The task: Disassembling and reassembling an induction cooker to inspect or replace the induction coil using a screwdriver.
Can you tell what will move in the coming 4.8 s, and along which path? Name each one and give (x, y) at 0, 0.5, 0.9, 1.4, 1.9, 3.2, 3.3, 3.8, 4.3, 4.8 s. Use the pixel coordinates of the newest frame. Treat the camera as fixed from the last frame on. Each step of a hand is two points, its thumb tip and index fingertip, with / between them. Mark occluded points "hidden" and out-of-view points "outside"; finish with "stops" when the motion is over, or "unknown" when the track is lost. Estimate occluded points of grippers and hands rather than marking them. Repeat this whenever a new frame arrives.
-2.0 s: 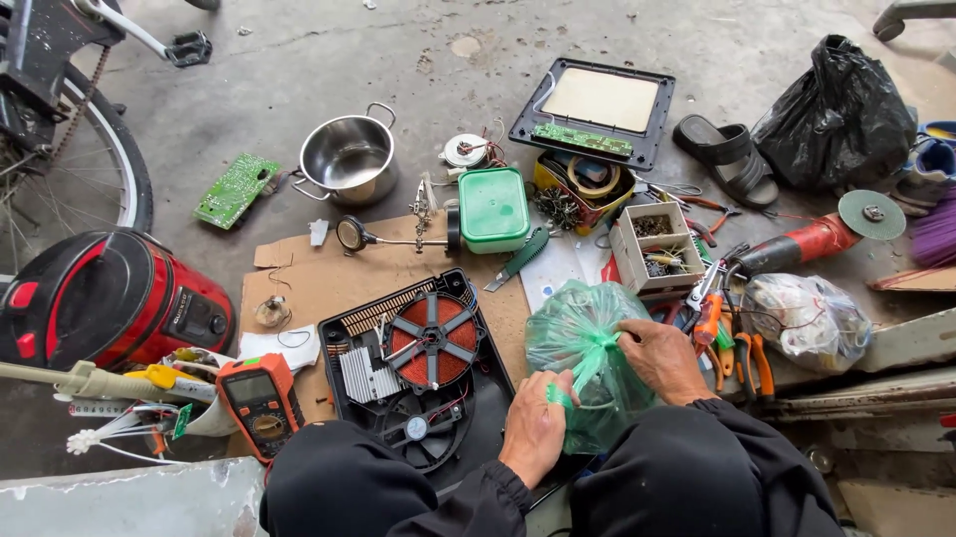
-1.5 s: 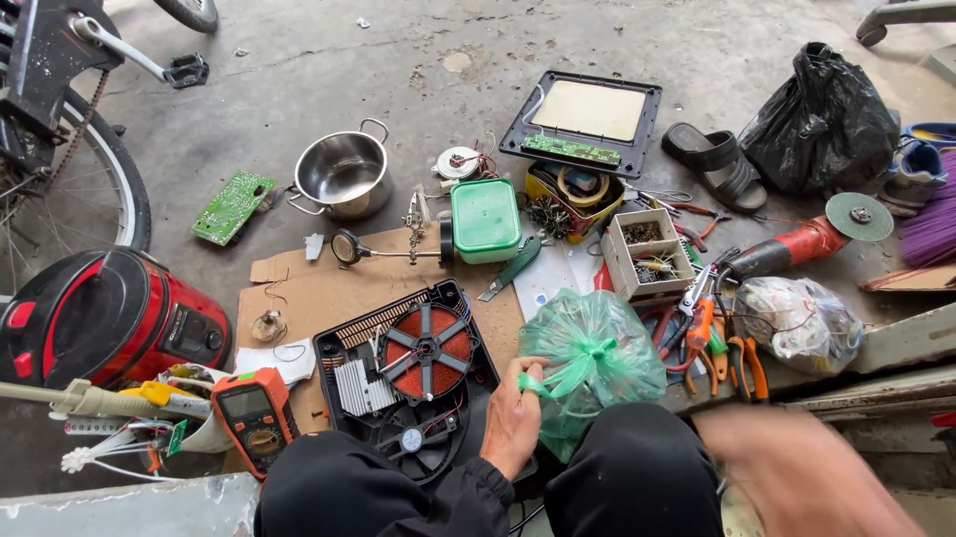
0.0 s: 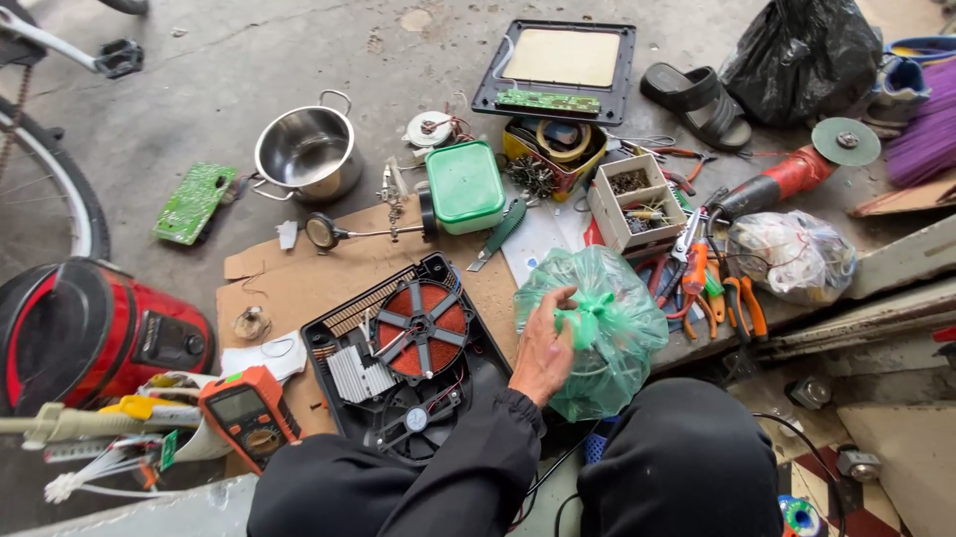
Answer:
green plastic bag: (593, 331) (597, 329) (589, 335) (586, 329) (591, 343) outside outside outside hidden hidden
left hand: (565, 323)/(574, 289) (609, 323)/(601, 299) (599, 313)/(583, 309) (542, 328)/(542, 275) (526, 303)/(511, 287) (715, 370)/(721, 364) (728, 366)/(729, 362) (608, 208)/(607, 194) (430, 203)/(444, 197) (444, 251)/(448, 243)

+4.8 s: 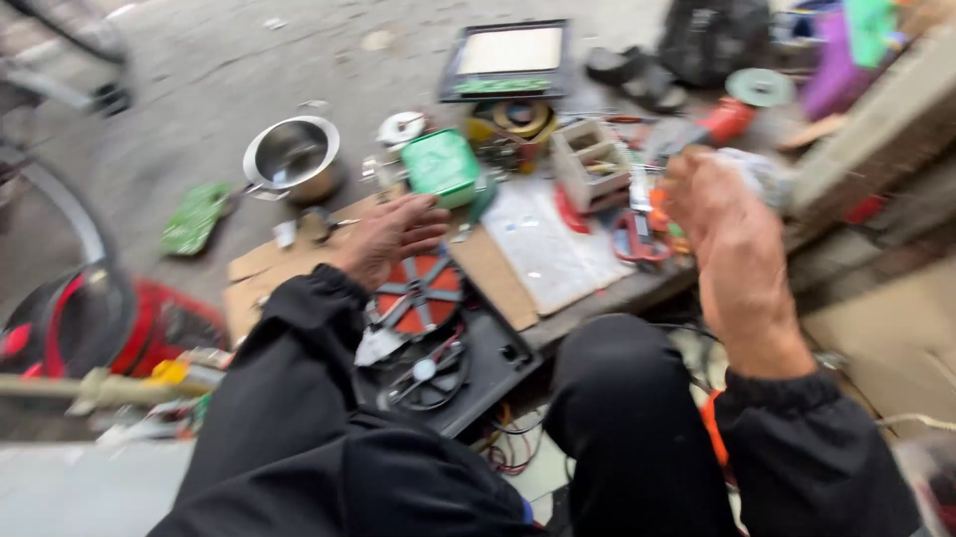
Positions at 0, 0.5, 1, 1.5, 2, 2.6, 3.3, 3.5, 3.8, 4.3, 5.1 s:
round copper induction coil: (417, 289) (417, 289) (417, 289) (431, 275) (402, 245) (381, 246) (371, 247) (360, 264) (374, 286) (391, 318) (332, 291)
black induction cooker base: (433, 340) (433, 340) (422, 337) (439, 326) (445, 319) (437, 319) stops
left hand: (428, 197)/(432, 197) (330, 288)/(326, 289) (346, 367)/(350, 370) (353, 348)/(356, 346) (359, 345)/(351, 342) (353, 318)/(351, 306) (354, 306)/(362, 301) (303, 246)/(336, 271) (354, 300)/(365, 298) (364, 339)/(358, 329) (302, 279)/(302, 268)
right hand: (711, 172)/(688, 151) (457, 242)/(457, 244) (456, 276)/(464, 280) (467, 272)/(475, 267) (423, 235)/(428, 225) (401, 235)/(399, 223) (391, 238)/(385, 228) (376, 253)/(363, 246) (387, 278)/(364, 252) (430, 290)/(433, 292) (374, 355)/(373, 344)

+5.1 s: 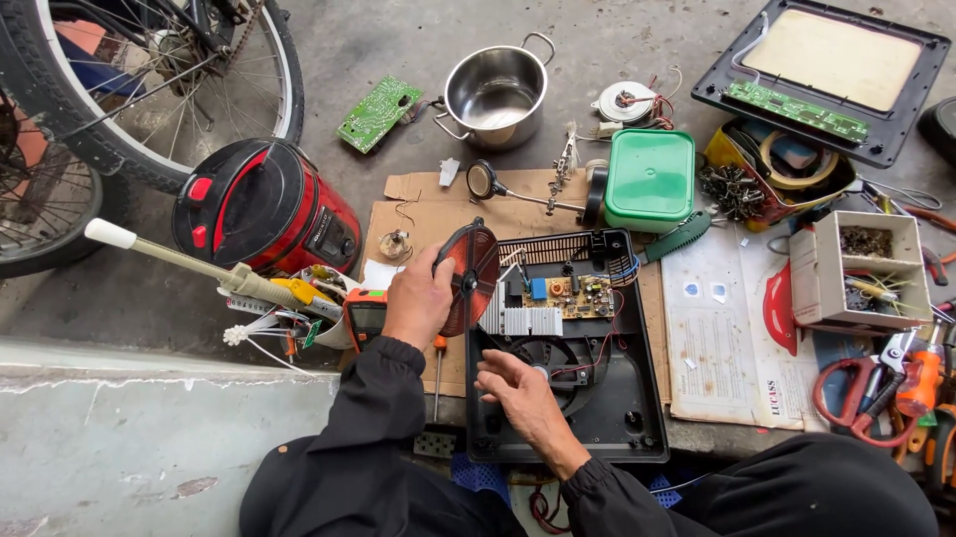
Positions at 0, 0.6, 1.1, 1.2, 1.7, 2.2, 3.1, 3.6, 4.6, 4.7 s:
round copper induction coil: (468, 279) (460, 284) (455, 286) (454, 287) (450, 296) (484, 329) (494, 310) (492, 310) (500, 315) (501, 315)
left hand: (447, 266)/(450, 250) (442, 263)/(444, 251) (428, 267)/(431, 257) (427, 268)/(429, 259) (408, 288)/(407, 284) (445, 355)/(455, 343) (461, 335)/(464, 338) (457, 333)/(461, 335) (467, 338)/(469, 340) (468, 339)/(469, 340)
right hand: (485, 376)/(484, 353) (541, 288)/(534, 281) (521, 275)/(510, 264) (518, 275)/(509, 267) (521, 272)/(515, 270) (541, 266)/(533, 267) (539, 335)/(533, 316) (521, 343)/(515, 331) (559, 319)/(556, 311) (559, 320)/(556, 312)

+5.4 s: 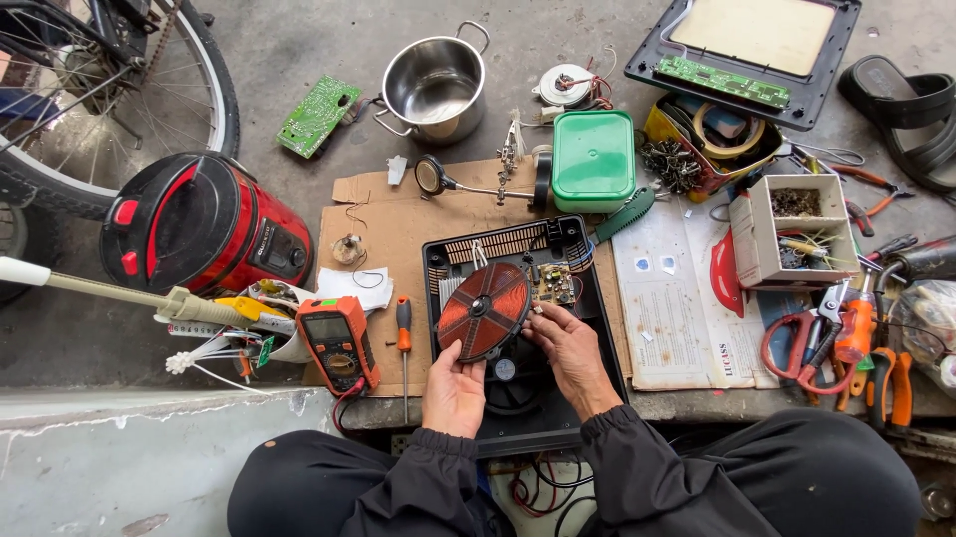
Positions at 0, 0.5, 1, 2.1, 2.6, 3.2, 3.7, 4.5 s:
round copper induction coil: (484, 310) (484, 313) (488, 309) (498, 315) stops
left hand: (454, 346)/(460, 338) (455, 349)/(461, 340) (463, 347)/(469, 339) (482, 350)/(480, 334) (484, 351)/(483, 335) (484, 355)/(488, 343) (485, 357)/(470, 349) (445, 348)/(441, 334)
right hand: (537, 318)/(532, 303) (528, 323)/(523, 318) (548, 300)/(542, 295) (553, 286)/(553, 282) (559, 288)/(556, 282) (576, 305)/(568, 274) (570, 339)/(558, 324) (557, 329)/(554, 330)

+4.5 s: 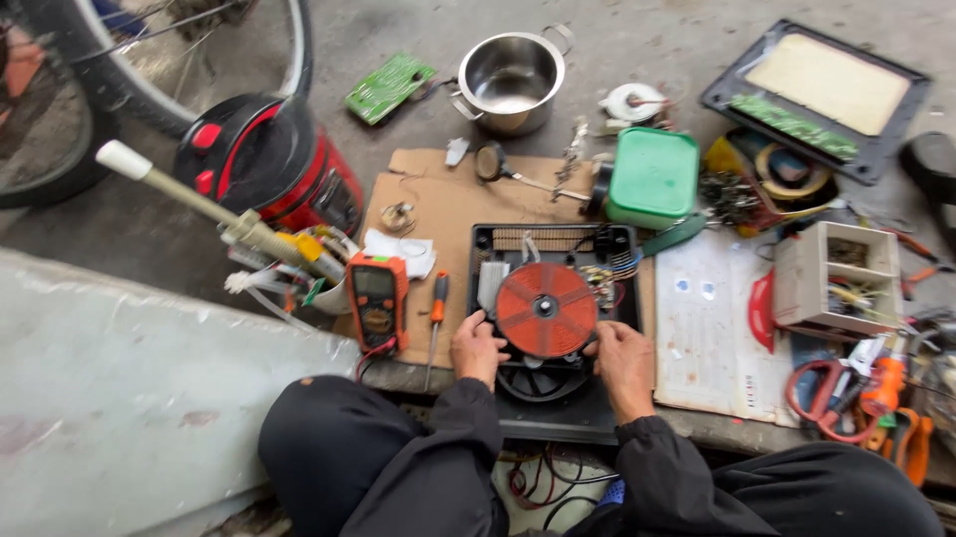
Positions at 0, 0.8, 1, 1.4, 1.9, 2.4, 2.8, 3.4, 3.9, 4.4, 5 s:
round copper induction coil: (545, 309) (544, 305) (545, 302) (553, 288) (547, 272) (551, 283) (548, 287) (551, 297) (552, 295) stops
left hand: (483, 327)/(480, 313) (486, 324)/(488, 304) (487, 324)/(490, 307) (491, 323)/(500, 305) (472, 300)/(489, 281) (495, 316)/(498, 306) (502, 316)/(498, 312) (503, 322)/(499, 323) (502, 321)/(501, 324) (503, 317)/(500, 323) (507, 315)/(502, 314)
right hand: (601, 328)/(595, 329) (588, 328)/(585, 338) (590, 321)/(589, 329) (605, 292)/(605, 297) (601, 279)/(601, 289) (602, 280)/(602, 286) (599, 294)/(599, 293) (605, 307)/(596, 322) (605, 300)/(595, 314) (604, 300)/(599, 312) (613, 335)/(614, 325)

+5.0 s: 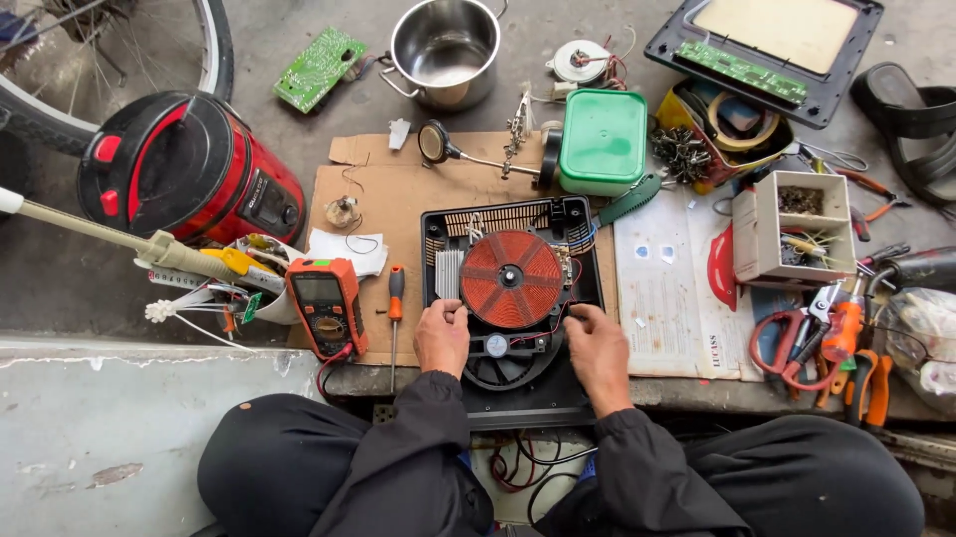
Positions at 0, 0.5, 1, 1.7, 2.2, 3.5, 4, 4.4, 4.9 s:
left hand: (464, 311)/(460, 309) (470, 316)/(462, 306) (470, 308)/(461, 294) (517, 253)/(489, 220) (473, 225)/(471, 222) (447, 315)/(440, 295) (468, 320)/(461, 306) (467, 316)/(460, 307) (497, 313)/(492, 286)
right hand: (571, 321)/(572, 310) (564, 315)/(563, 307) (567, 310)/(565, 301) (538, 316)/(552, 284) (536, 317)/(549, 285) (589, 290)/(601, 269) (562, 330)/(568, 310) (556, 328)/(561, 304) (642, 328)/(646, 320)

